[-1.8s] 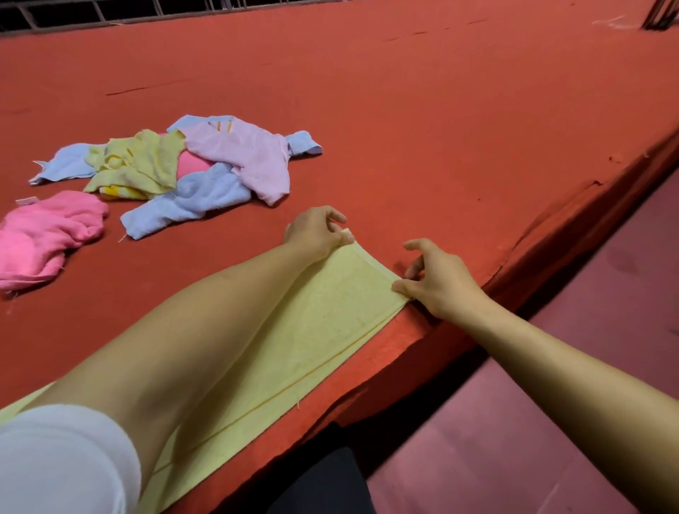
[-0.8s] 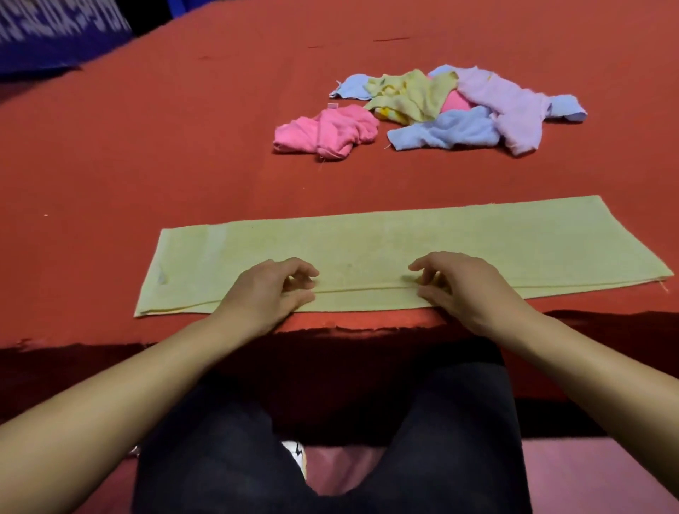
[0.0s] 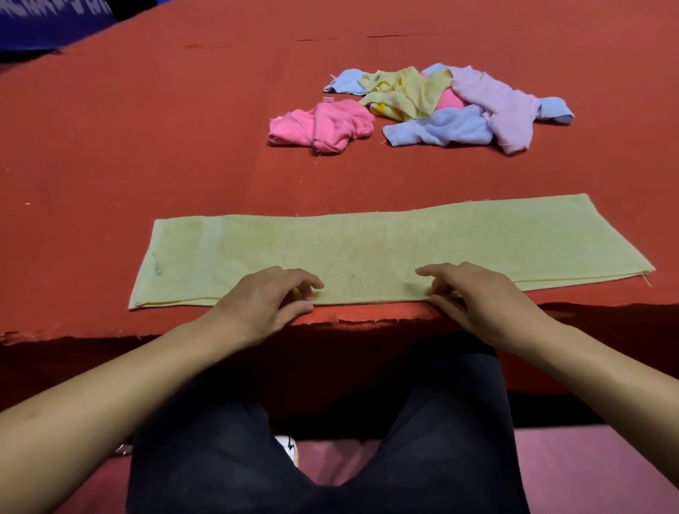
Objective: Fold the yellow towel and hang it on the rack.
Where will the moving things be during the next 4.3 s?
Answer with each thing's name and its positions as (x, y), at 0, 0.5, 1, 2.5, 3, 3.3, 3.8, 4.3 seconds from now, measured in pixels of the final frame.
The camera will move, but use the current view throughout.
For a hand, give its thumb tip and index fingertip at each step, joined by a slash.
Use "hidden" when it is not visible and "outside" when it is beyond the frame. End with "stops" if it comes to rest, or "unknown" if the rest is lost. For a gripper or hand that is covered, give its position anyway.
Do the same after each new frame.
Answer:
pale yellow towel: (377, 254) (407, 248) (353, 255) (349, 243) (349, 243) (380, 252) (375, 253) (377, 247)
left hand: (312, 308)/(320, 286) (208, 307)/(208, 281) (157, 303)/(165, 292) (197, 233)/(204, 219) (468, 286)/(478, 272) (480, 293)/(485, 276) (468, 281)/(471, 264) (479, 291)/(486, 275)
right hand: (431, 302)/(417, 273) (317, 289)/(303, 266) (246, 308)/(228, 287) (229, 230)/(233, 202) (548, 255)/(546, 232) (620, 281)/(612, 260) (598, 266)/(622, 242) (592, 268)/(627, 233)

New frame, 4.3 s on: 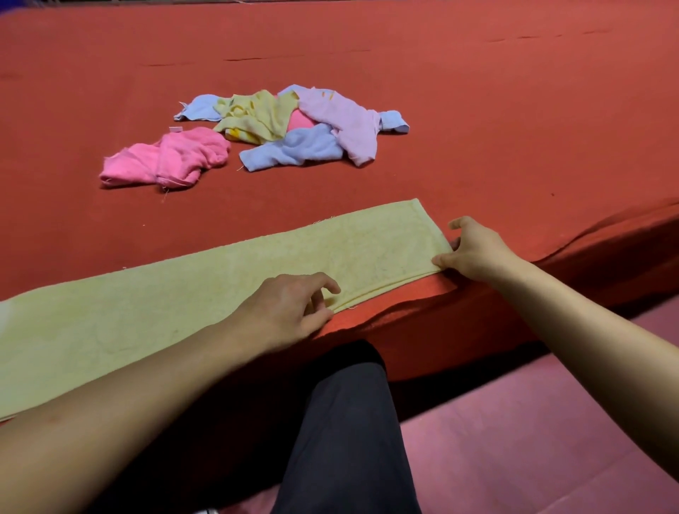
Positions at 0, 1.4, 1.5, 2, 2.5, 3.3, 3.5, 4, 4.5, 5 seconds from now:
pale yellow towel: (191, 299) (307, 296) (301, 297) (268, 298) (249, 299) (242, 300) (233, 302) (251, 303) (216, 307) (199, 302)
left hand: (333, 309)/(338, 290) (437, 208)/(435, 194) (435, 206)/(430, 192) (359, 220)/(353, 207) (335, 224)/(331, 203) (360, 307)/(361, 288) (363, 307)/(363, 289) (213, 290)/(221, 280) outside outside
right hand: (431, 260)/(451, 224) (462, 250)/(474, 223) (460, 249)/(474, 223) (425, 195)/(415, 173) (440, 186)/(437, 152) (479, 256)/(463, 226) (479, 256)/(466, 225) (333, 260)/(308, 239) (46, 325)/(22, 293) (84, 328)/(56, 300)

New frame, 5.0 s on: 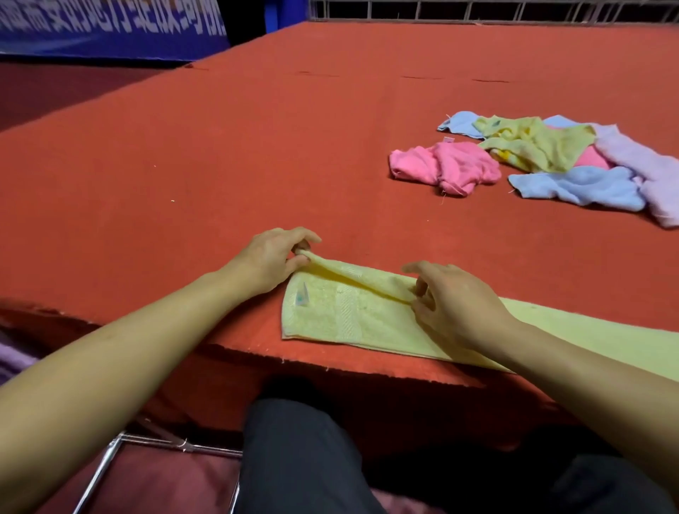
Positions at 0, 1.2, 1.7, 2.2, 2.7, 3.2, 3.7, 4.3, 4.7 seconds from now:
pale yellow towel: (536, 323) (545, 342) (614, 357) (564, 346) (571, 351) (575, 356) (661, 381) (646, 369) outside
left hand: (307, 259)/(318, 241) (286, 327)/(291, 299) (375, 329)/(373, 304) (499, 343)/(503, 323) (496, 360)/(507, 340) (601, 323)/(602, 317) outside outside outside
right hand: (414, 299)/(400, 267) (426, 360)/(405, 318) (488, 364)/(479, 323) (626, 375)/(621, 341) (645, 392)/(638, 354) outside outside outside outside

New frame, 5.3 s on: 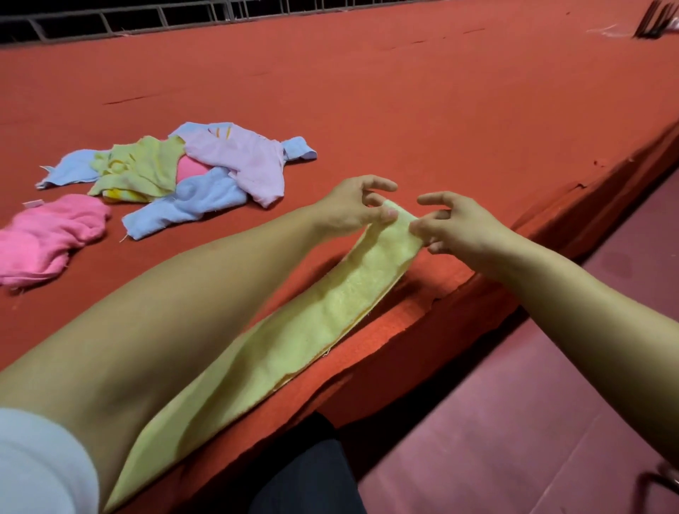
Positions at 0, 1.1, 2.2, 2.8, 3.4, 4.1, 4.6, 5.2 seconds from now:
pale yellow towel: (249, 366) (157, 444) outside outside outside outside outside hidden
left hand: (394, 216)/(392, 194) (134, 350)/(60, 244) outside outside outside (166, 384)/(160, 347) outside unknown
right hand: (411, 229)/(415, 204) (110, 310)/(100, 256) outside (39, 506)/(61, 422) (115, 395)/(104, 362) (184, 389)/(165, 353) outside unknown

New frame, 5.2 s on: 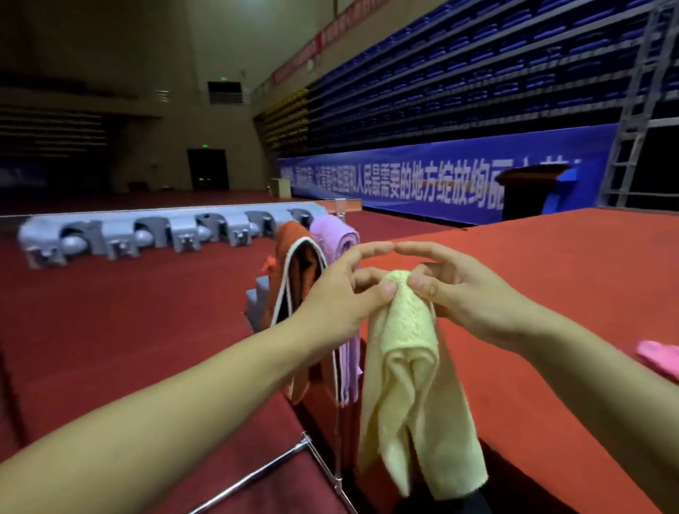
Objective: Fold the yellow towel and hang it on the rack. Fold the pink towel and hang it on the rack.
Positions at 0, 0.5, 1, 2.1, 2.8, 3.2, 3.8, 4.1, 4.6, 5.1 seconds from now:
pale yellow towel: (416, 382) (272, 359) (308, 261) (299, 300) (307, 311) (313, 329) hidden hidden hidden hidden
bright pink towel: (663, 356) (663, 356) (663, 356) (663, 356) (663, 356) (663, 356) (663, 356) (663, 356) outside outside
left hand: (394, 289)/(395, 251) (290, 277)/(295, 249) (273, 193)/(277, 174) (278, 214)/(290, 198) (293, 256)/(288, 221) (369, 254)/(369, 225) (648, 367)/(659, 351) (659, 393)/(667, 377) (651, 398)/(655, 381) (664, 417)/outside
right hand: (410, 282)/(392, 252) (314, 268)/(301, 241) (294, 189)/(287, 175) (306, 213)/(302, 199) (326, 219)/(294, 244) (392, 248)/(394, 225) outside outside outside outside

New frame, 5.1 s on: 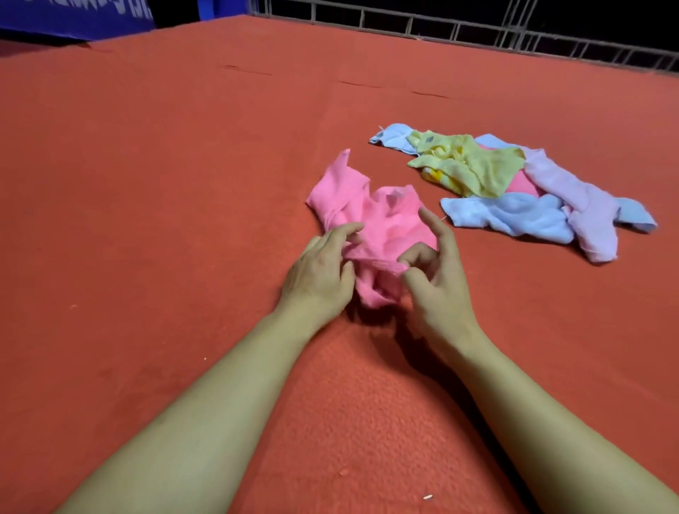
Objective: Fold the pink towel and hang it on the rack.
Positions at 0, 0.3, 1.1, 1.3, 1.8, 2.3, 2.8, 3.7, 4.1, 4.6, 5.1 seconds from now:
bright pink towel: (375, 228) (393, 251) (395, 266) (403, 274) (432, 267) (419, 322) (460, 276) (336, 316) (329, 316) (294, 314) (303, 317)
left hand: (346, 267)/(358, 225) (354, 256)/(361, 236) (358, 235)/(358, 204) (416, 222)/(412, 166) (294, 178)/(255, 153) (224, 209)/(195, 99) outside (231, 228)/(226, 205) (190, 205)/(192, 173) (170, 226)/(164, 203) (149, 207)/(134, 179)
right hand: (404, 273)/(419, 211) (450, 265)/(471, 215) (449, 261)/(461, 213) (464, 281)/(463, 229) (651, 162)/(669, 113) (648, 226)/(646, 178) outside (442, 234)/(434, 225) (250, 239)/(253, 214) (204, 211)/(190, 185) (221, 219)/(216, 196)

